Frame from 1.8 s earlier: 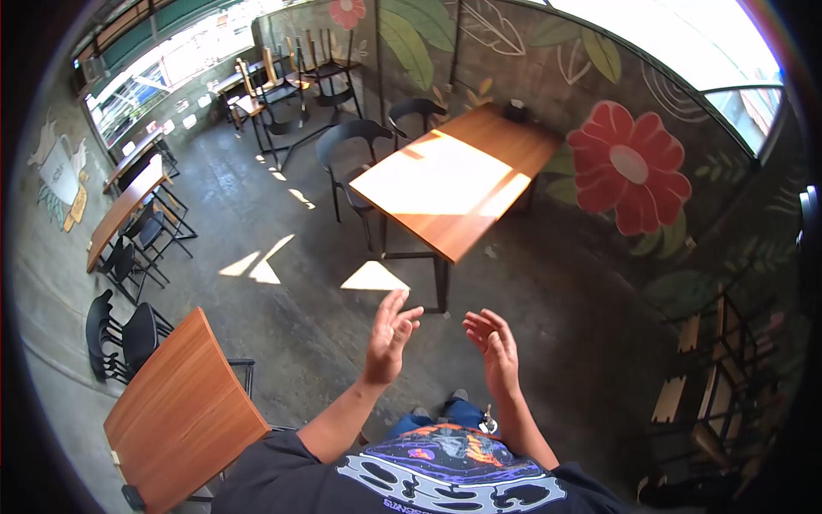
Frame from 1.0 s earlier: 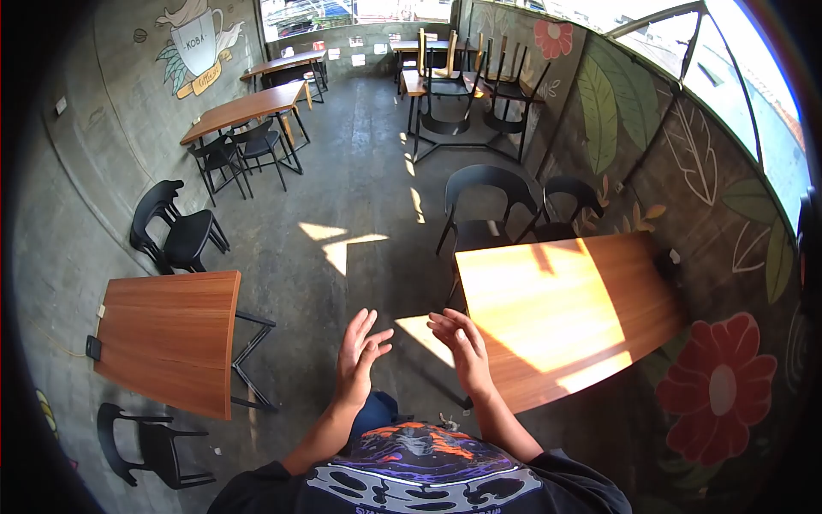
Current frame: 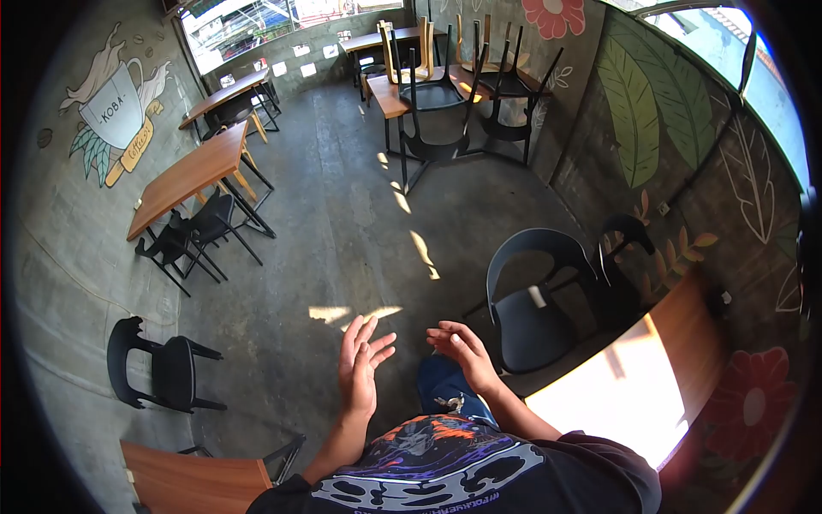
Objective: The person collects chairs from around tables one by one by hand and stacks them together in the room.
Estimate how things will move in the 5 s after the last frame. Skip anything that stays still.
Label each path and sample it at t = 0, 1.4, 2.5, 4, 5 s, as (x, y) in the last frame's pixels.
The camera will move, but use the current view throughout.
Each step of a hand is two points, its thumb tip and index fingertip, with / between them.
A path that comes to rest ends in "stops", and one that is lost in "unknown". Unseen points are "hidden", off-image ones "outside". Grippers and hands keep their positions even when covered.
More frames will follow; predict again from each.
black plastic chair: (533, 324) (533, 324) (500, 280) (433, 341) outside
left hand: (363, 343)/(360, 317) (496, 111)/(505, 115) (580, 171)/(584, 179) (533, 344)/(536, 346) unknown
right hand: (454, 334)/(440, 323) (505, 244)/(486, 252) (454, 245)/(451, 251) (304, 277)/(300, 285) unknown

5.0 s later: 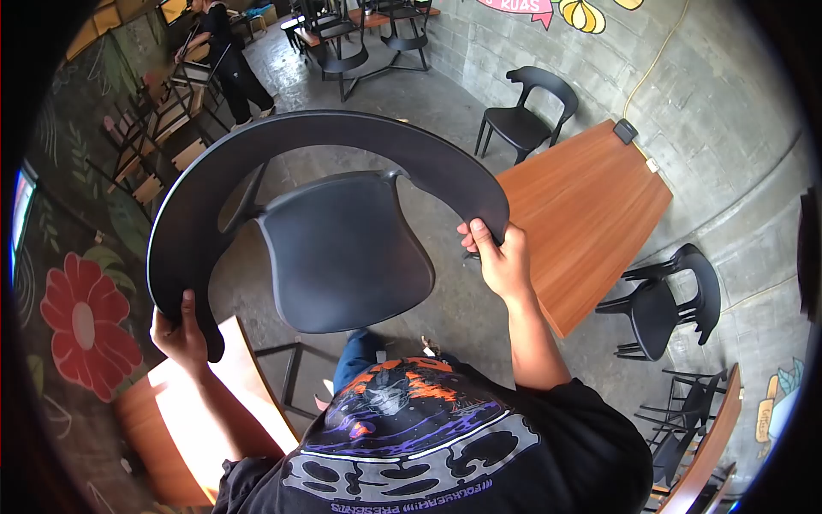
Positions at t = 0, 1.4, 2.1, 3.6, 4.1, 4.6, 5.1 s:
black plastic chair: (344, 251) (492, 40) (515, 61) (533, 96) stops
left hand: (185, 292)/(178, 284) (473, 15)/(471, 16) (513, 36)/(511, 36) (522, 69)/(523, 63) (535, 52)/(545, 60) (515, 57)/(529, 75) (449, 87)/(459, 115)
right hand: (474, 219)/(467, 225) (557, 64)/(554, 71) (566, 79)/(564, 84) (559, 102)/(574, 106) (536, 59)/(543, 70) (491, 66)/(499, 81) (383, 87)/(382, 109)

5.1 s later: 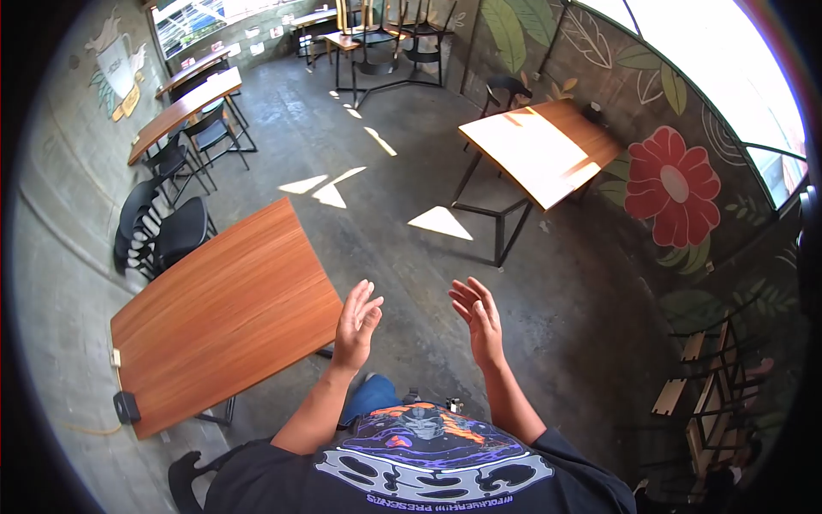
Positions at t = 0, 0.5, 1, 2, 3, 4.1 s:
black plastic chair: (501, 103) (501, 103) (501, 103) (501, 103) (501, 103) (486, 73)
left hand: (378, 308)/(366, 282) (404, 160)/(397, 154) (390, 100)/(380, 102) (410, 37)/(407, 37) (469, 27)/(470, 29) (519, 48)/(523, 52)
right hand: (475, 302)/(467, 280) (453, 158)/(448, 155) (433, 106)/(427, 109) (439, 42)/(436, 45) (481, 65)/(477, 73) (470, 62)/(470, 63)

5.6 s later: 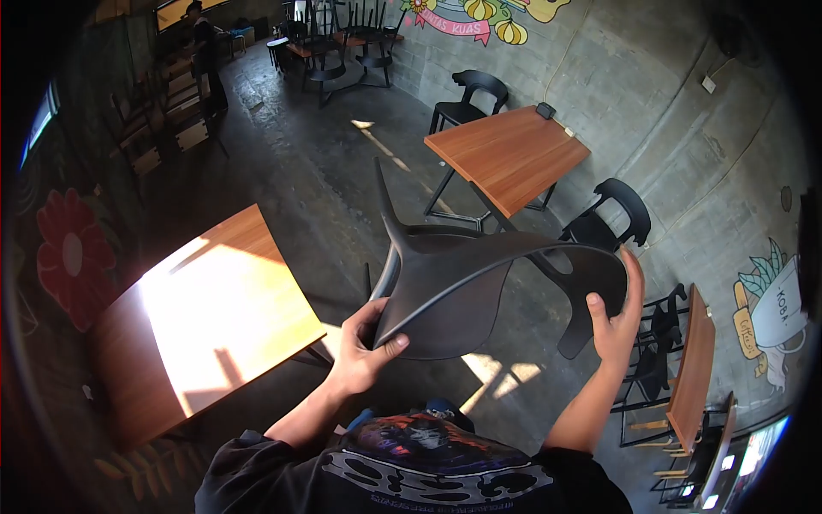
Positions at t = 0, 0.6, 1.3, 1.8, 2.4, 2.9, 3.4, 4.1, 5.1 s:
black plastic chair: (439, 293) (382, 157) (374, 91) (418, 69) (444, 69) (453, 78) (462, 96) (462, 109) (461, 111)
left hand: (409, 339)/(401, 305) (365, 113)/(349, 112) (347, 43)/(348, 46) (399, 25)/(401, 29) (433, 34)/(434, 37) (449, 44)/(448, 47) (463, 61)/(460, 63) (463, 77)/(461, 76) (469, 50)/(477, 53)
right hand: (587, 290)/(612, 258) (476, 124)/(468, 123) (433, 72)/(428, 72) (462, 54)/(459, 56) (478, 55)/(476, 58) (486, 63)/(484, 65) (498, 80)/(496, 84) (498, 91)/(508, 90) (467, 54)/(472, 62)

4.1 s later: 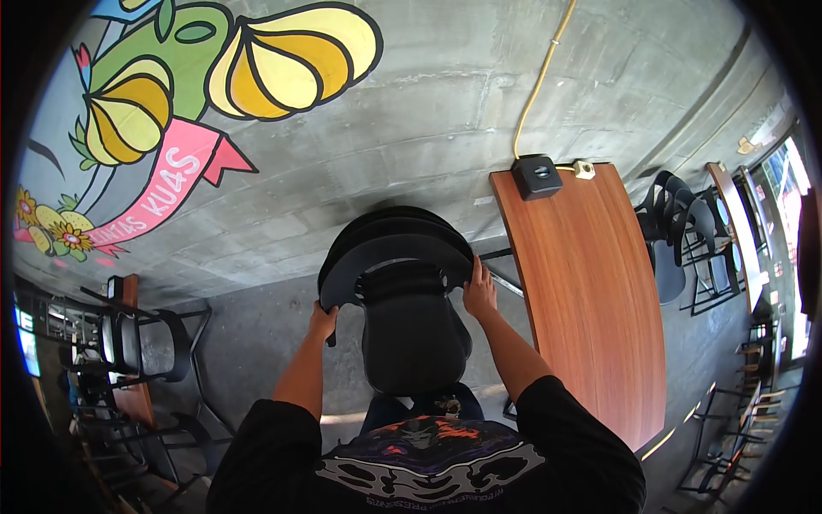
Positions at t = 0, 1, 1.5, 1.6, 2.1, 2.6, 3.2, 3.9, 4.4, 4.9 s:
black plastic chair: (414, 337) (400, 321) stops
left hand: (338, 306)/(321, 299) (378, 399)/(386, 355) outside outside outside outside outside (701, 500)/(706, 488) (739, 458)/(744, 447) (751, 403)/(751, 392)
right hand: (468, 283)/(480, 255) (449, 455)/(472, 434) outside outside outside outside outside outside/(695, 509) (729, 472)/(729, 465) (753, 407)/(752, 400)

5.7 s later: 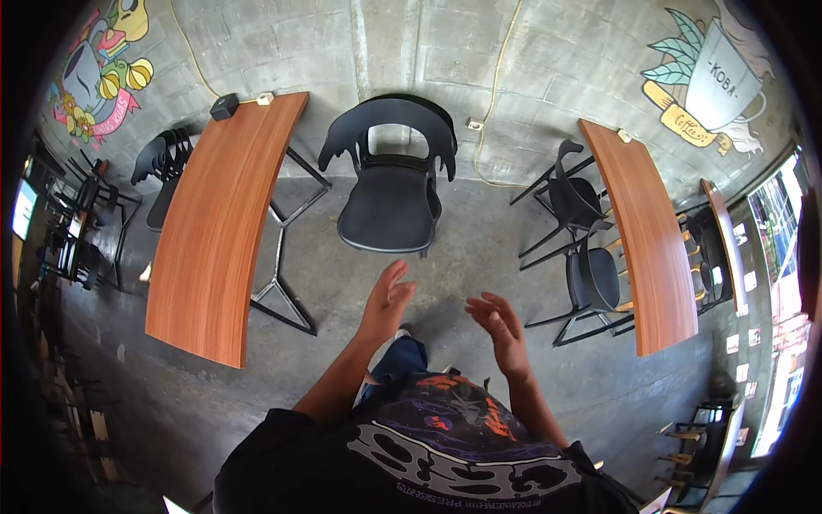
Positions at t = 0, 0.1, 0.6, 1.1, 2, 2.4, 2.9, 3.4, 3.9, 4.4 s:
black plastic chair: (388, 206) (388, 206) (388, 206) (384, 206) (385, 203) (383, 209) (381, 225) (376, 298) (396, 379) (429, 458)
left hand: (409, 288)/(400, 263) (410, 255)/(401, 231) (386, 170)/(372, 161) (337, 153)/(315, 161) (331, 140)/(328, 147) (318, 140)/(318, 149) (284, 161)/(286, 169) (249, 297)/(256, 308) (330, 488)/(341, 488) outside
right hand: (494, 312)/(483, 294) (497, 274)/(486, 260) (467, 169)/(458, 168) (444, 160)/(452, 161) (451, 160)/(452, 165) (456, 152)/(456, 157) (474, 153)/(472, 159) (486, 223)/(479, 227) (452, 284)/(448, 292) (405, 422)/(405, 425)

